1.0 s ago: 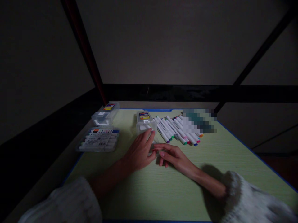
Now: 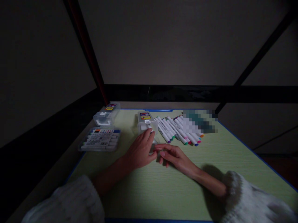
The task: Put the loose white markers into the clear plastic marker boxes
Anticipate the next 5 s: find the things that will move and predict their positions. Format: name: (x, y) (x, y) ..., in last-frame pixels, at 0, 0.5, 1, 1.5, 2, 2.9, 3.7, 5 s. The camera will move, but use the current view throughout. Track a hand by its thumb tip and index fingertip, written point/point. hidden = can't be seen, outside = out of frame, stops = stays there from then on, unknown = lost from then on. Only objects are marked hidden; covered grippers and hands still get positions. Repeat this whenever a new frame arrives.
left hand: (155, 151)/(157, 134) (155, 151)/(158, 134) (154, 150)/(157, 130) (156, 148)/(159, 138) (153, 150)/(149, 159) (156, 168)/(151, 176) stops
right hand: (159, 154)/(153, 148) (159, 154)/(153, 148) (159, 153)/(153, 149) (159, 153)/(154, 148) (160, 151)/(158, 149) (162, 160)/(179, 164) (169, 156)/(178, 161) (169, 142)/(172, 141)

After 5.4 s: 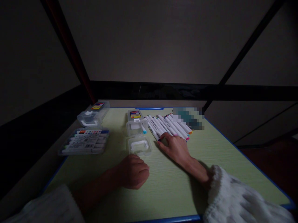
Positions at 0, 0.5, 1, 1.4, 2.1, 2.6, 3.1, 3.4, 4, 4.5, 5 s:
white marker with dark teal cap: (155, 127) (155, 127) (155, 127) (155, 127) (155, 127) (154, 128) (153, 128) (154, 128) (155, 130) (155, 125) (155, 121)
left hand: (148, 170)/(140, 178) (145, 170)/(137, 178) (147, 169)/(139, 176) (148, 169)/(140, 176) (148, 170)/(140, 176) (149, 169)/(141, 176) (149, 169)/(142, 176) (150, 169)/(141, 177) (148, 169)/(141, 176) (148, 168)/(141, 175) (147, 165)/(145, 170)
right hand: (159, 141)/(162, 140) (185, 128)/(185, 129) (176, 133)/(176, 133) (167, 136)/(168, 137) (163, 136)/(165, 134) (158, 140)/(162, 138) (158, 139)/(162, 138) (160, 138)/(162, 137) (160, 138)/(163, 138) (162, 138)/(164, 140) (163, 138)/(167, 143)

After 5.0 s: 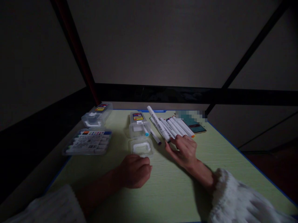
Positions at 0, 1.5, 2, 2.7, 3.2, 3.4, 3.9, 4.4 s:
white marker with dark teal cap: (159, 124) (147, 137) (151, 140) (155, 144) (156, 145) (157, 145) (154, 144) (153, 142)
left hand: (150, 167)/(148, 173) (145, 154)/(145, 133) (145, 154)/(147, 135) (147, 157)/(151, 137) (147, 155)/(152, 137) (147, 154)/(153, 138) (145, 152)/(151, 138) (145, 150)/(149, 137)
right hand: (167, 141)/(170, 147) (166, 153)/(167, 154) (168, 154)/(169, 152) (171, 159)/(169, 156) (169, 160)/(166, 158) (168, 160)/(165, 159) (164, 157)/(162, 154) (162, 155)/(161, 152)

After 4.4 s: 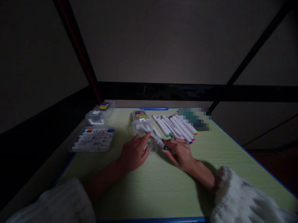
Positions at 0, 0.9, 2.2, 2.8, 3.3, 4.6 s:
white marker with dark teal cap: (155, 138) (151, 136) (147, 134) (146, 131) (146, 130) (146, 129)
left hand: (147, 146)/(151, 134) (146, 151)/(158, 142) (146, 147)/(154, 138) (145, 145)/(153, 136) (144, 145)/(152, 135) (145, 145)/(151, 133)
right hand: (163, 150)/(162, 147) (160, 150)/(160, 150) (157, 152)/(153, 145) (156, 154)/(150, 145) (155, 154)/(150, 142) (155, 154)/(149, 139)

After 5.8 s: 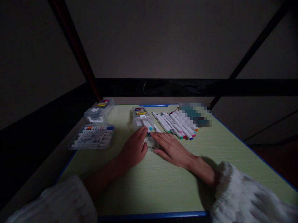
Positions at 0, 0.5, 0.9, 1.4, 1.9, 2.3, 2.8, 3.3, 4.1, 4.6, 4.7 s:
right hand: (154, 151)/(149, 135) (154, 151)/(149, 135) (154, 151)/(149, 135) (154, 151)/(149, 135) (153, 151)/(148, 136) (153, 152)/(149, 136) (154, 152)/(150, 139) (153, 151)/(150, 139) stops

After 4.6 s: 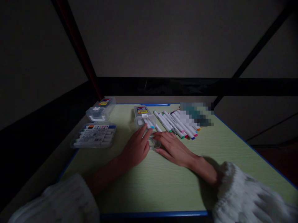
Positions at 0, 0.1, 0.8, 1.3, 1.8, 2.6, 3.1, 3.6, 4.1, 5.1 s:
left hand: (147, 141)/(153, 131) (147, 141)/(152, 131) (147, 141)/(151, 130) (147, 142)/(151, 129) (146, 142)/(151, 129) (145, 142)/(151, 127) (145, 142)/(151, 127) (145, 142)/(150, 128) (146, 141)/(152, 128) (146, 142)/(152, 137)
right hand: (155, 150)/(152, 141) (155, 150)/(152, 141) (155, 151)/(152, 142) (155, 151)/(152, 143) (155, 152)/(154, 147) stops

